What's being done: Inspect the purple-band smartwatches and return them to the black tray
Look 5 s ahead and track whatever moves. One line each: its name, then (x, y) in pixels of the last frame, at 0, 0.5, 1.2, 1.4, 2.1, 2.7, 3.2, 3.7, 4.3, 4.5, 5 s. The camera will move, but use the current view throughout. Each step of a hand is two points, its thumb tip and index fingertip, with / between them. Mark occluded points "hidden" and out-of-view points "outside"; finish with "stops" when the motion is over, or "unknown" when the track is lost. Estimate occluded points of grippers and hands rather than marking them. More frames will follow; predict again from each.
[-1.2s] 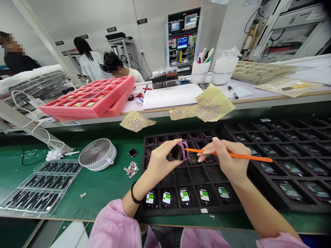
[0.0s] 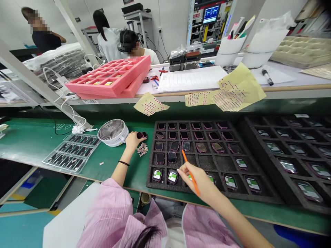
orange stick tool: (190, 172) (178, 175) (175, 173) (173, 174) (177, 172) (178, 177) (202, 134) (198, 126) (202, 128) stops
purple smartwatch: (157, 175) (157, 174) (156, 176) (160, 158) (177, 126) (175, 125) (176, 117) (177, 122) stops
purple smartwatch: (173, 176) (173, 176) (173, 176) (170, 179) (173, 178) (172, 180) (195, 135) (196, 133) stops
left hand: (146, 137)/(139, 136) (156, 182)/(160, 170) (153, 186)/(159, 172) (161, 170)/(164, 155) (183, 138)/(179, 122) (182, 135)/(177, 119) (180, 122)/(179, 111) (179, 119)/(182, 116) stops
right hand: (179, 170)/(182, 177) (173, 174)/(174, 180) (178, 183)/(167, 175) (176, 183)/(163, 174) (174, 180)/(169, 173) (170, 178)/(165, 174) (193, 137)/(188, 127) (195, 124)/(187, 123) (195, 128)/(187, 122) (197, 126)/(188, 122) (197, 127)/(189, 121)

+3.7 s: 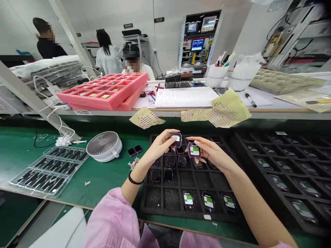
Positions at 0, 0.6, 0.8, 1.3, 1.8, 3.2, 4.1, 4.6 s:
orange stick tool: (196, 143) (201, 146) (202, 145) (202, 146) (205, 143) (203, 144) (201, 141) (201, 141)
purple smartwatch: (176, 139) (180, 139) (180, 139) (180, 140) (175, 143) (180, 140) (181, 142) (183, 144)
left hand: (178, 136)/(180, 133) (179, 135)/(182, 133) (180, 138)/(182, 133) (180, 136)/(181, 133) (171, 159)/(176, 132) (179, 136)/(181, 132) (182, 140)/(182, 136) (187, 146)/(185, 139)
right hand: (194, 141)/(185, 139) (194, 146)/(185, 139) (196, 144)/(186, 139) (196, 145)/(187, 138) (199, 142)/(188, 138) (194, 148)/(187, 138) (194, 144)/(187, 138) (191, 150)/(188, 139)

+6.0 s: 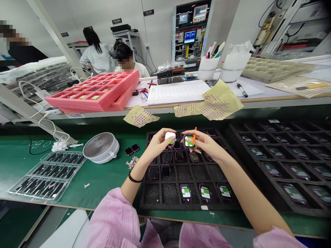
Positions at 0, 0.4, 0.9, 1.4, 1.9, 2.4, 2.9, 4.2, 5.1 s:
left hand: (176, 136)/(176, 133) (176, 134)/(176, 136) (176, 134)/(176, 136) (176, 135)/(176, 134) (179, 141)/(174, 125) (178, 140)/(175, 126) (178, 140)/(175, 127) (179, 142)/(175, 127) (179, 145)/(175, 127)
right hand: (186, 139)/(181, 134) (186, 140)/(181, 135) (186, 141)/(182, 136) (187, 143)/(182, 132) (186, 144)/(182, 132) (191, 134)/(184, 133) (190, 135)/(185, 131) (194, 132)/(187, 129) (193, 134)/(185, 129)

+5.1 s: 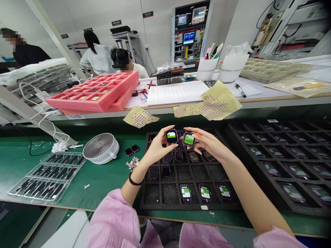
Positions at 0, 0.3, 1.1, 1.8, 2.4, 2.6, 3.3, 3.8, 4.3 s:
orange stick tool: (198, 134) (195, 136) (194, 146) (193, 145) (230, 142) (231, 143) (232, 148) (229, 147) (229, 150)
purple smartwatch: (172, 137) (177, 142) (181, 150) (182, 151) (177, 147) (177, 147) (178, 148) stops
purple smartwatch: (189, 139) (188, 140) (189, 149) (188, 148) (185, 146) (185, 146) (185, 146) (186, 147) (186, 148)
left hand: (179, 145)/(175, 127) (183, 151)/(182, 134) (189, 156)/(191, 141) (187, 156)/(192, 141) (184, 155)/(185, 138) (185, 155)/(185, 138) (186, 154)/(186, 139) (186, 156)/(188, 140) (185, 156)/(188, 140)
right hand: (192, 134)/(184, 129) (190, 136)/(181, 131) (186, 152)/(176, 144) (185, 151)/(177, 139) (229, 138)/(209, 146) (229, 138)/(208, 146) (222, 143)/(202, 148) (224, 145)/(204, 148) (222, 146)/(203, 150)

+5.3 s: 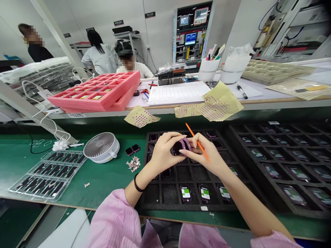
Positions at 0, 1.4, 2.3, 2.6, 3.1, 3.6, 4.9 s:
orange stick tool: (197, 141) (208, 140) (216, 188) (211, 190) (215, 153) (202, 134) (204, 134)
purple smartwatch: (179, 147) (174, 137) (183, 172) stops
purple smartwatch: (187, 145) (195, 142) (201, 172) stops
purple smartwatch: (186, 193) (186, 193) (187, 192) (187, 193) (188, 146) (179, 142) (180, 137)
purple smartwatch: (205, 194) (205, 194) (206, 192) (204, 192) (206, 159) (193, 141) (195, 139)
left hand: (184, 151)/(188, 137) (181, 146)/(176, 129) (185, 201)/(182, 186) (186, 203)/(185, 187) (193, 155)/(188, 139) (179, 136)/(181, 135) (184, 143)/(182, 131)
right hand: (182, 149)/(196, 148) (196, 139)/(207, 146) (205, 185)/(207, 190) (203, 186)/(199, 183) (205, 154)/(198, 150) (191, 133)/(187, 135) (194, 134)/(189, 134)

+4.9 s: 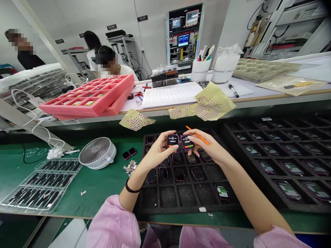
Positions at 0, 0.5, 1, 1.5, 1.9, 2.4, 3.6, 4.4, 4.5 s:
left hand: (178, 146)/(176, 133) (180, 149)/(174, 133) (176, 141)/(175, 133) (173, 139)/(176, 134) (173, 138)/(178, 139) (178, 145)/(176, 135) (178, 142)/(175, 139) (174, 138)/(178, 139) (174, 138)/(178, 138)
right hand: (188, 136)/(184, 136) (186, 140)/(182, 135) (185, 145)/(181, 135) (184, 143)/(182, 137) (186, 138)/(183, 139) (185, 144)/(183, 135) (184, 146)/(181, 137) (186, 137)/(186, 139) (186, 138)/(185, 138)

